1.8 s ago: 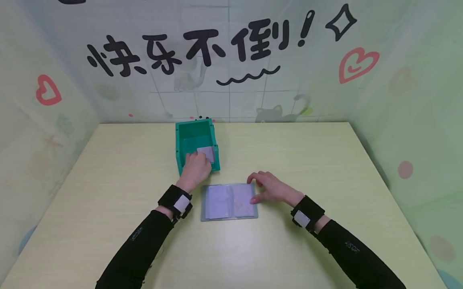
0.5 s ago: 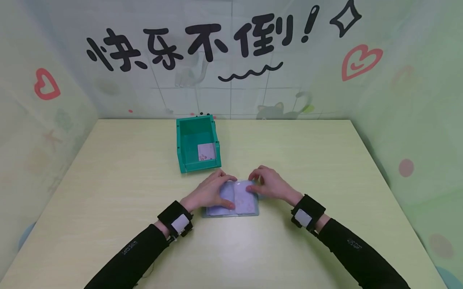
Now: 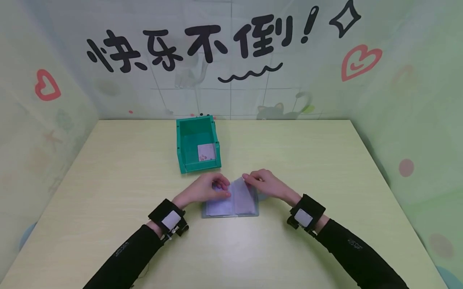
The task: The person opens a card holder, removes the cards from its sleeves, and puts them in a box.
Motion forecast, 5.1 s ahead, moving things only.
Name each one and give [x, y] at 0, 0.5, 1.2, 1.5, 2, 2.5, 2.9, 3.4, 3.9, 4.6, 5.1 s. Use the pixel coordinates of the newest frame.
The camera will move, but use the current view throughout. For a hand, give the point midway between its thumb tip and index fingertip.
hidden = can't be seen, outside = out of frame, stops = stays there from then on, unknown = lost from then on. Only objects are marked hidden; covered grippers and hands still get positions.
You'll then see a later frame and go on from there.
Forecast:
pink patterned card: hidden [245, 201] [245, 201] [245, 204] [243, 203] [244, 203] [243, 201] [241, 201] [238, 200] [228, 198] [215, 174]
left hand: [227, 188] [222, 185] [230, 190] [232, 191] [232, 193] [231, 196] [229, 196] [228, 196] [226, 196] [219, 191] [207, 167]
right hand: [241, 181] [233, 185] [249, 192] stops

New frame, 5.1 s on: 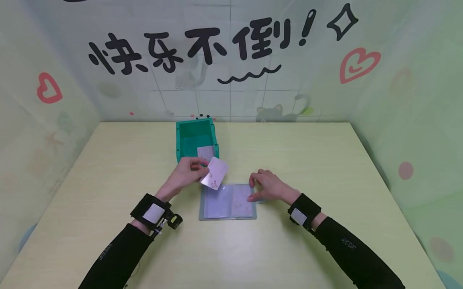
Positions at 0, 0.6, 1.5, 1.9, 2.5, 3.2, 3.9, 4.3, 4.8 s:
pink patterned card: [214, 173] [205, 147] [206, 153] stops
left hand: [207, 167] [197, 147] [205, 161] [207, 163] [232, 192] [231, 194] [226, 179] [216, 181] [228, 188]
right hand: [247, 192] [247, 192] [247, 192] [246, 192] [243, 190] [243, 186] [230, 185] [237, 189] [243, 190]

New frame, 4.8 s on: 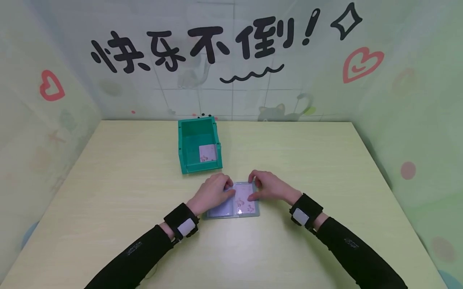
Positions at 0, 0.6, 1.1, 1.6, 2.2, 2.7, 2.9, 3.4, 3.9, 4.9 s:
pink patterned card: [245, 198] [244, 200] [244, 200] [243, 200] [240, 200] [232, 199] [229, 198] [221, 194] [212, 159] [208, 152]
left hand: [230, 188] [232, 190] [229, 191] [228, 191] [230, 194] [224, 192] [222, 191] [218, 183] [205, 154] [205, 158]

